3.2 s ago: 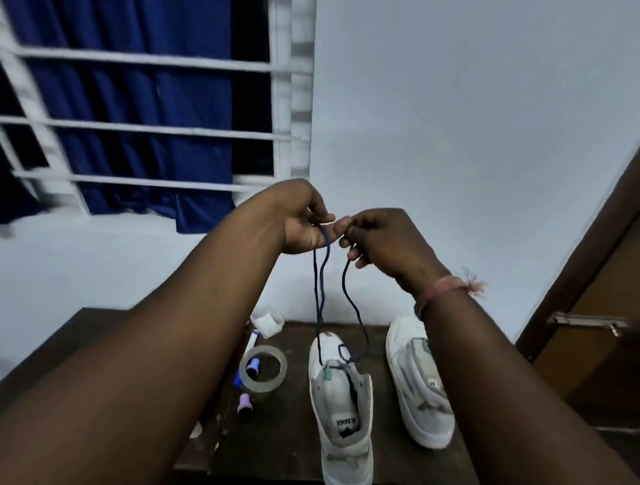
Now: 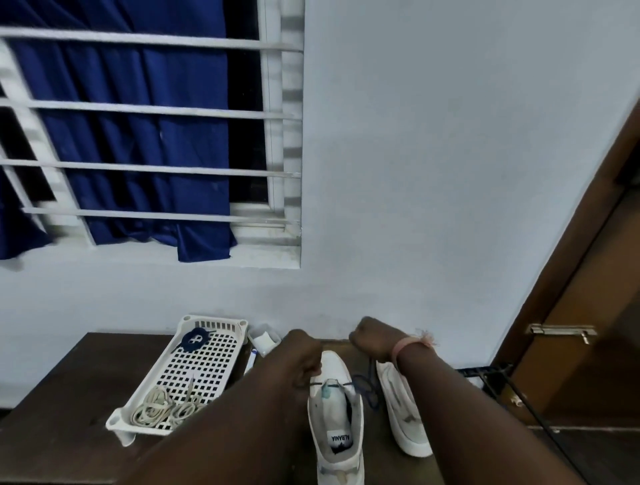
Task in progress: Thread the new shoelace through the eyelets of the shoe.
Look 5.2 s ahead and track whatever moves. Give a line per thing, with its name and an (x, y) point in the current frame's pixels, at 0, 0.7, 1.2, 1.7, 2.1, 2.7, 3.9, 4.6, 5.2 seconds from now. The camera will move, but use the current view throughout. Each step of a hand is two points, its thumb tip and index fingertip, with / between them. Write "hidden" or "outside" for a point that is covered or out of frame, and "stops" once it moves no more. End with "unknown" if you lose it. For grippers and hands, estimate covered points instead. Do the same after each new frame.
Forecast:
navy blue shoelace: (350, 385) (361, 307) (362, 304) (354, 301) (356, 272) (363, 272) (357, 269) (356, 270) (329, 389)
left hand: (318, 358)/(318, 359) (347, 192)/(361, 192) (339, 205)/(355, 208) (341, 170)/(356, 179) (339, 118)/(360, 123) (358, 112)/(361, 109) (357, 88)/(354, 88) (351, 94)/(349, 96) (308, 359)/(306, 364)
right hand: (352, 336)/(361, 344) (353, 169)/(356, 171) (349, 177)/(350, 188) (363, 156)/(354, 167) (374, 127)/(367, 111) (387, 115)/(382, 107) (381, 98)/(377, 86) (376, 103)/(374, 91) (350, 367)/(347, 364)

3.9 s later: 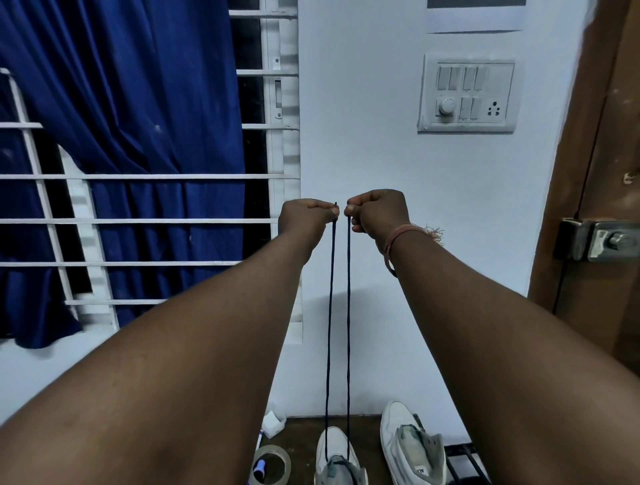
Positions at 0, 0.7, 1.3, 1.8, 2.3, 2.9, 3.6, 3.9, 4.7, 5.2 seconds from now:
navy blue shoelace: (348, 340) (347, 341) (334, 463) (335, 464) (318, 467) (316, 462) (317, 467) (312, 469) (311, 456) (308, 466)
white high-top sneaker: (338, 464) (338, 464) (338, 464) (338, 464) (338, 464) (338, 464) outside (334, 484) stops
left hand: (338, 211)/(336, 210) (334, 215)/(333, 215) (313, 431)/(311, 438) (326, 480)/outside (326, 481)/(331, 484) (324, 463)/(332, 474) (275, 421)/(277, 418) (317, 471)/outside (304, 436)/(303, 455) (306, 441)/(302, 452)
right hand: (354, 215)/(350, 210) (351, 219)/(349, 213) (352, 438)/(349, 435) (365, 472)/(361, 467) (343, 466)/(335, 467) (339, 467)/(334, 459) (362, 484)/(355, 464) (354, 472)/(344, 459) (348, 459)/(347, 455) (349, 459)/(348, 453)

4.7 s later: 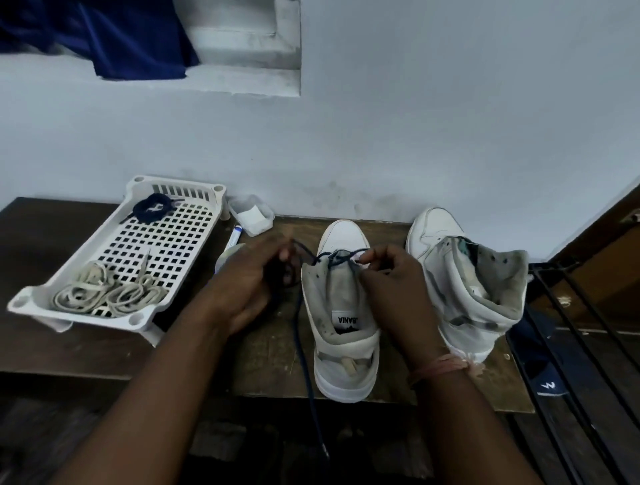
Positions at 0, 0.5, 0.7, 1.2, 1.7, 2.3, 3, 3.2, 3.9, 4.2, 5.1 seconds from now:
navy blue shoelace: (305, 260) (300, 271) (301, 266) (316, 252) (325, 235) (316, 234) (301, 237) (330, 221) (278, 230) (279, 229) (277, 237)
left hand: (294, 233)/(290, 258) (299, 241)/(293, 254) (307, 264)/(306, 263) (309, 242)/(303, 256) (318, 213)/(343, 198) (298, 223)/(294, 208) (277, 218)/(285, 218) (321, 218)/(322, 181) (347, 251)/(342, 257) (353, 261)/(349, 270) (353, 261)/(350, 266)
right hand: (361, 268)/(361, 263) (363, 269)/(364, 261) (365, 268)/(364, 260) (366, 268)/(362, 261) (319, 237)/(321, 246) (375, 225)/(361, 232) (374, 237)/(363, 240) (370, 242)/(352, 227) (365, 265)/(360, 277) (367, 276)/(362, 273) (369, 282)/(362, 279)

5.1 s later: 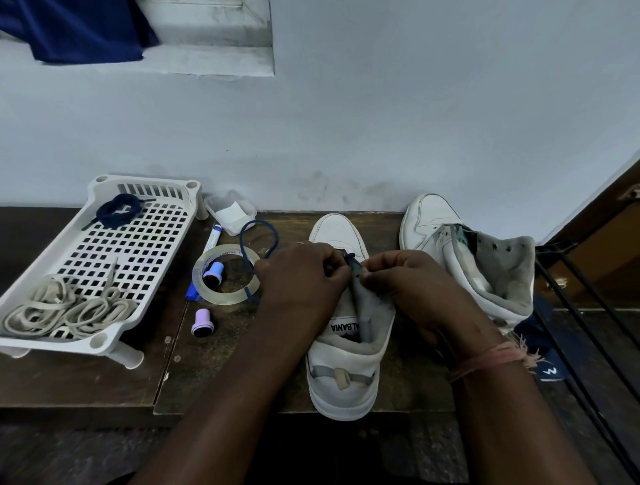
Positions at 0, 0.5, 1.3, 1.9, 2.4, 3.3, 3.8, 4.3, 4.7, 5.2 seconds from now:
navy blue shoelace: (258, 238) (257, 236) (322, 261) (317, 259) (326, 260) (333, 263) (325, 255) (313, 257) (315, 258) (317, 260)
white high-top sneaker: (346, 320) (345, 320) (334, 320) (331, 322) (334, 323) (333, 321) (318, 316) (324, 313) (316, 316) (313, 316)
left hand: (343, 259)/(340, 265) (344, 259)/(347, 262) (332, 271)/(309, 253) (327, 267)/(308, 292) (321, 267)/(321, 289) (315, 259)/(322, 284) (294, 253)/(299, 270) (293, 247)/(292, 272) (302, 249)/(304, 275) (298, 256)/(305, 265)
right hand: (361, 281)/(353, 279) (371, 265)/(353, 270) (385, 224)/(376, 236) (351, 274)/(352, 281) (380, 236)/(372, 249) (353, 263)/(353, 271) (373, 243)/(381, 261) (341, 265)/(338, 273) (338, 244)/(342, 282) (343, 249)/(346, 275)

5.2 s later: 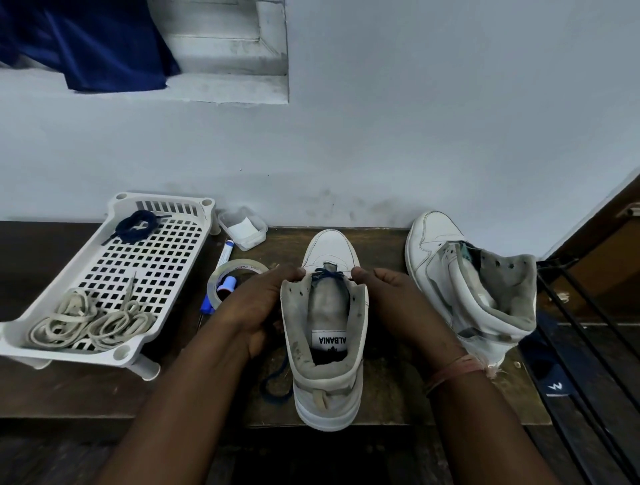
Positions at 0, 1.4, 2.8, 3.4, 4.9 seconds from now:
left hand: (310, 272)/(315, 280) (316, 289)/(310, 282) (314, 281)/(311, 288) stops
right hand: (352, 265)/(355, 290) (355, 294)/(337, 282) (336, 285)/(328, 268) (324, 290)/(325, 276) (335, 280)/(328, 266)

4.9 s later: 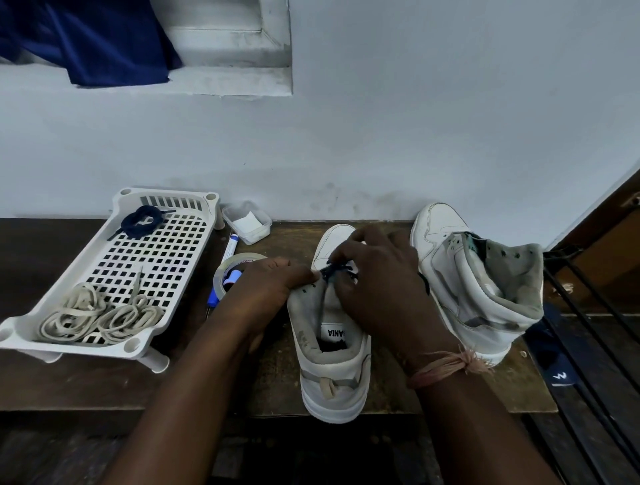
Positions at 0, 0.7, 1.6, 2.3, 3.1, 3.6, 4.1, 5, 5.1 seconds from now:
navy blue shoelace: (335, 269) (328, 270) (329, 267) (328, 267) (330, 265) (336, 268) (309, 267) (283, 246) (285, 265)
left hand: (320, 273)/(317, 281) (319, 272)/(316, 281) (303, 290)/(323, 276) (304, 288)/(324, 276) (321, 272)/(329, 276) (274, 245)/(274, 260) (219, 197)/(234, 231) (232, 194)/(239, 215) (247, 203)/(250, 233)
right hand: (342, 272)/(334, 258) (329, 277)/(334, 276) (331, 285)/(339, 281) (333, 268)/(335, 273) (331, 277)/(331, 268) (341, 281)/(368, 264) (343, 286)/(373, 270) (346, 286)/(366, 278) (349, 284)/(364, 283)

